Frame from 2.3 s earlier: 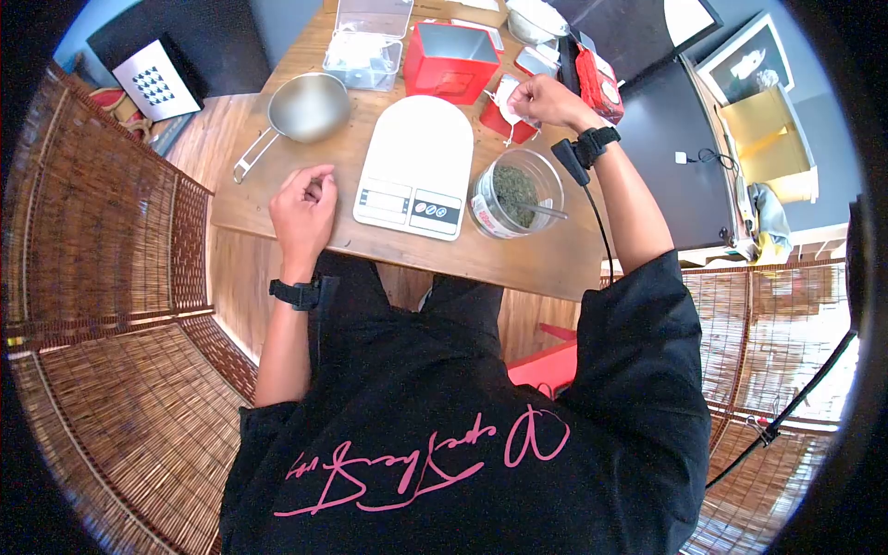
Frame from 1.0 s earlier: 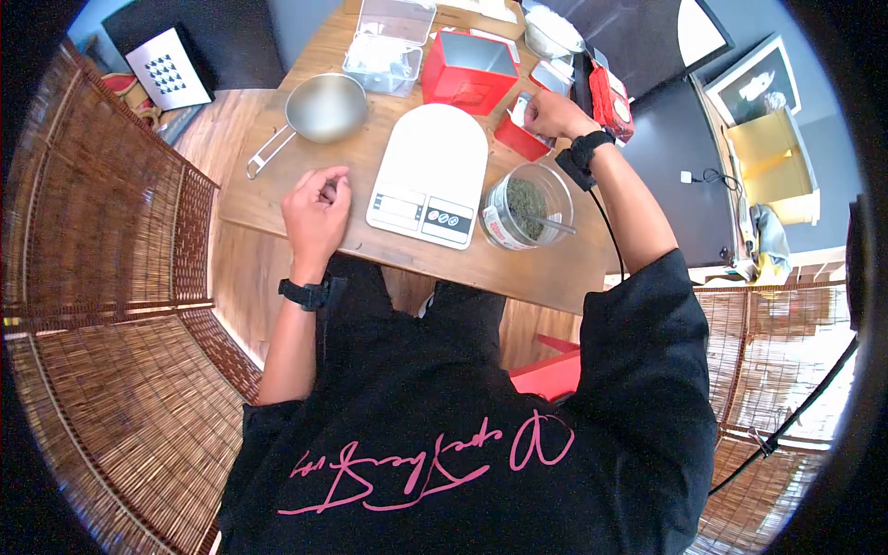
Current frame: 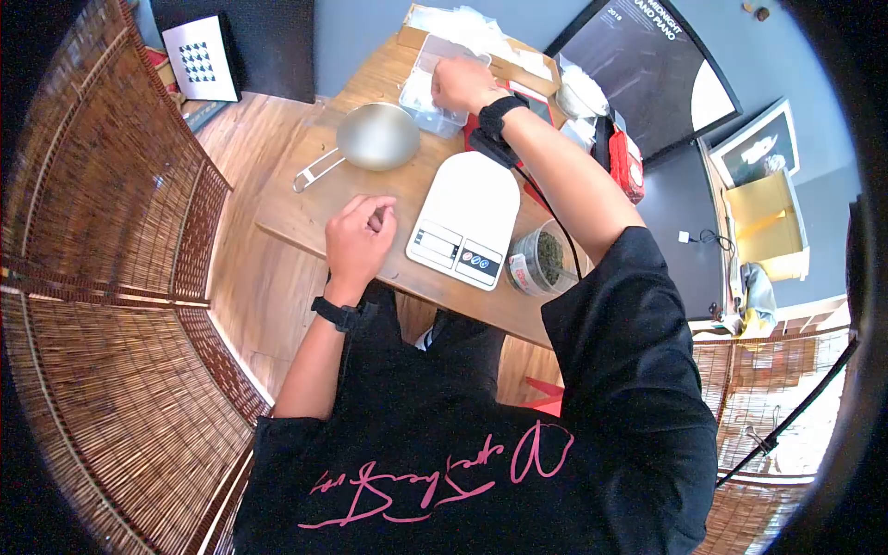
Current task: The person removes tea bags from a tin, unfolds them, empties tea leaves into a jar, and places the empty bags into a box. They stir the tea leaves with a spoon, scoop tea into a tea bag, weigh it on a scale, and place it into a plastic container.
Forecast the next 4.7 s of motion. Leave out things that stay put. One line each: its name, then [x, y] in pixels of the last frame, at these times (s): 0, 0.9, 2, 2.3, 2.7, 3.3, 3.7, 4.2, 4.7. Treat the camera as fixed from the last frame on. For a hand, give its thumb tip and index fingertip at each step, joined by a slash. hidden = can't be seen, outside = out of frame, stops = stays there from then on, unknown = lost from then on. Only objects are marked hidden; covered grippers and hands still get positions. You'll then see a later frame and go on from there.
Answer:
white drawstring tea bag: hidden [457, 104] [560, 393] [561, 390] [555, 370] [585, 359] [575, 338] [533, 327] [534, 321]
left hand: [387, 211]/[391, 200] [391, 215]/[392, 205] outside outside outside [636, 478]/[644, 490] [596, 361]/[583, 373] [523, 330]/[523, 313] [524, 311]/[521, 308]
right hand: [442, 94]/[442, 88] [477, 95]/[484, 89] [579, 398]/[583, 395] [578, 398]/[584, 391] [575, 378]/[580, 376] [596, 368]/[600, 370] [585, 348]/[588, 348] [544, 335]/[547, 334] [552, 332]/[553, 331]

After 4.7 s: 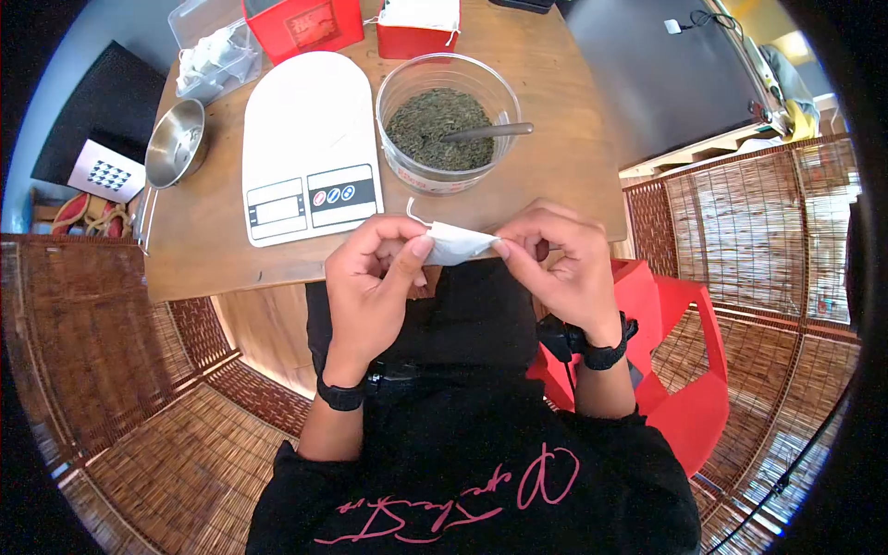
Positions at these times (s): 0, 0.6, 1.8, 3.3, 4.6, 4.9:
white drawstring tea bag: [455, 244] [456, 236] [469, 269] [555, 51] [483, 75] [488, 72]
left hand: [426, 239]/[424, 232] [430, 230]/[428, 224] [426, 266]/[424, 250] [427, 223]/[399, 153] [423, 221]/[401, 157] [424, 221]/[403, 159]
right hand: [500, 246]/[502, 243] [485, 241]/[485, 223] [477, 277]/[469, 233] [588, 54]/[574, 25] [507, 68]/[504, 44] [506, 69]/[512, 52]

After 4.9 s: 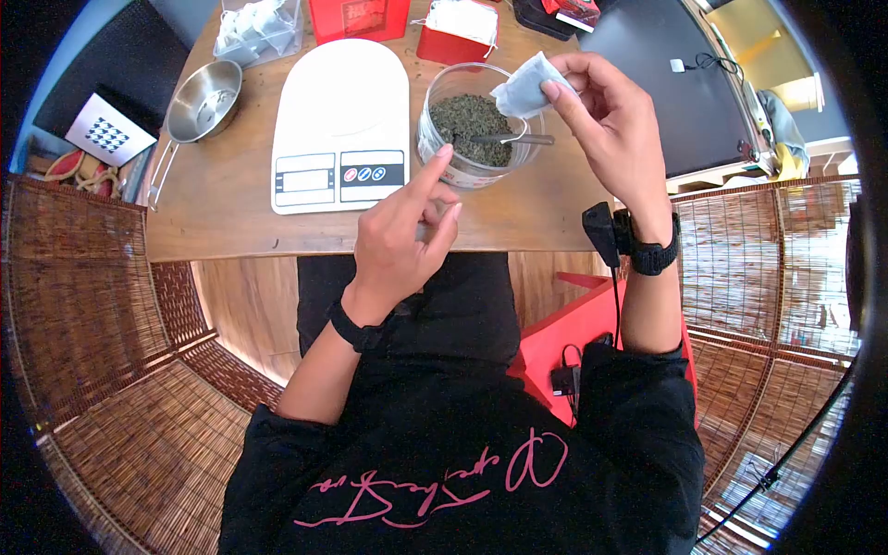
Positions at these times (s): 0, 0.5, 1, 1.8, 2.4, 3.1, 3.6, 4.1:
white drawstring tea bag: [530, 87] [523, 92] [590, 89] [476, 262] [456, 270] [452, 272] [455, 274] [450, 255]
left hand: [449, 207]/[445, 148] [449, 207]/[445, 150] [446, 206]/[445, 162] [455, 259]/[446, 249] [432, 273]/[424, 266] [432, 283]/[426, 272] [432, 273]/[426, 269] [432, 271]/[421, 268]
right hand: [547, 88]/[551, 75] [549, 80]/[545, 70] [606, 108]/[583, 84] [488, 275]/[481, 248] [480, 270]/[473, 258] [472, 274]/[467, 262] [473, 265]/[469, 250] [463, 292]/[462, 284]

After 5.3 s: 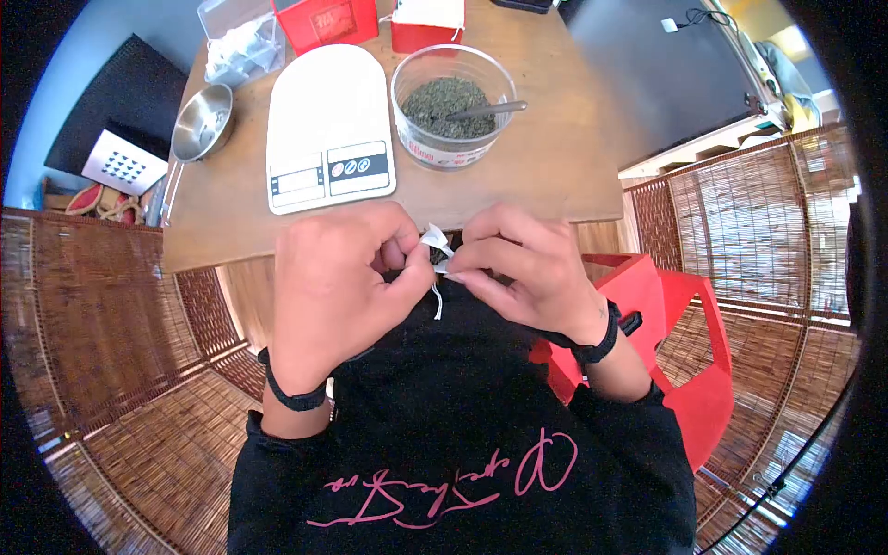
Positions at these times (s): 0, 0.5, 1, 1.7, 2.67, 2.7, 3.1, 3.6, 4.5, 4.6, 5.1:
white drawstring tea bag: [437, 248] [513, 238] [524, 172] [519, 67] [495, 59] [494, 58] [490, 47] [480, 62] [462, 64] [461, 65] [457, 71]
left hand: [409, 251]/[399, 252] [490, 230]/[473, 229] [418, 176]/[410, 172] [418, 184]/[417, 137] [414, 187]/[416, 147] [414, 187]/[416, 147] [414, 182]/[414, 146] [415, 181]/[416, 147] [414, 188]/[419, 151] unknown
right hand: [460, 276]/[462, 262] [500, 253]/[512, 191] [508, 201]/[518, 158] [541, 87]/[543, 46] [512, 62]/[514, 30] [512, 59]/[514, 28] [506, 47]/[514, 21] [499, 48]/[502, 32] [483, 50]/[494, 44] stops

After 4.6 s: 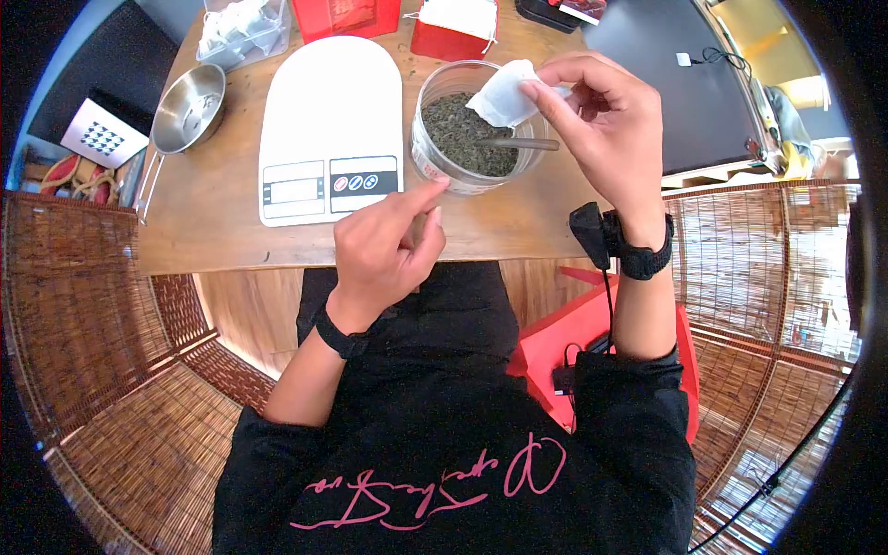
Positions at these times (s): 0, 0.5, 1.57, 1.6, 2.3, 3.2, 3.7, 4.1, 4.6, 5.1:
white drawstring tea bag: [505, 94] [500, 100] [511, 91] [514, 88] [548, 63] [538, 91] [461, 6] [449, 8] [437, 8] [435, 11]
right hand: [532, 86]/[544, 78] [534, 89]/[541, 81] [548, 78]/[552, 67] [550, 76]/[554, 68] [584, 66]/[591, 52] [565, 93]/[568, 77] outside [466, 22]/[474, 4] [463, 22]/[459, 2] [464, 24]/[454, 3]

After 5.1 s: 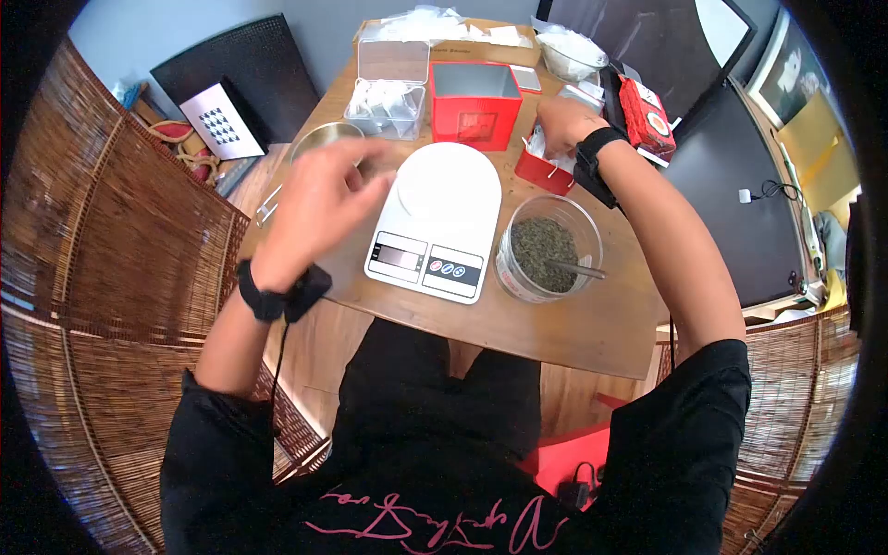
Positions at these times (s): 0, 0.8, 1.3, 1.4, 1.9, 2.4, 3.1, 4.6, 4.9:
white drawstring tea bag: [537, 143] [534, 144] [535, 143] [536, 142] [540, 139] [537, 167] stops
filled white drawstring tea bag: hidden [366, 98] [370, 95] [375, 106] [410, 228] [435, 281] [470, 303] [475, 281] [466, 289]
left hand: [389, 178]/[385, 150] [354, 109]/[343, 106] [348, 84]/[341, 80] [353, 96]/[347, 92] [388, 208]/[397, 197] [416, 260]/[421, 245] [454, 282]/[457, 270] [450, 271]/[449, 263] [444, 274]/[444, 265]
right hand: [557, 157]/[553, 136] [554, 153]/[549, 130] [552, 153]/[548, 129] [553, 150]/[547, 130] [561, 149]/[553, 132] [501, 218]/[503, 203] [496, 291]/[503, 284] [504, 287]/[508, 279] [505, 294]/[509, 286]

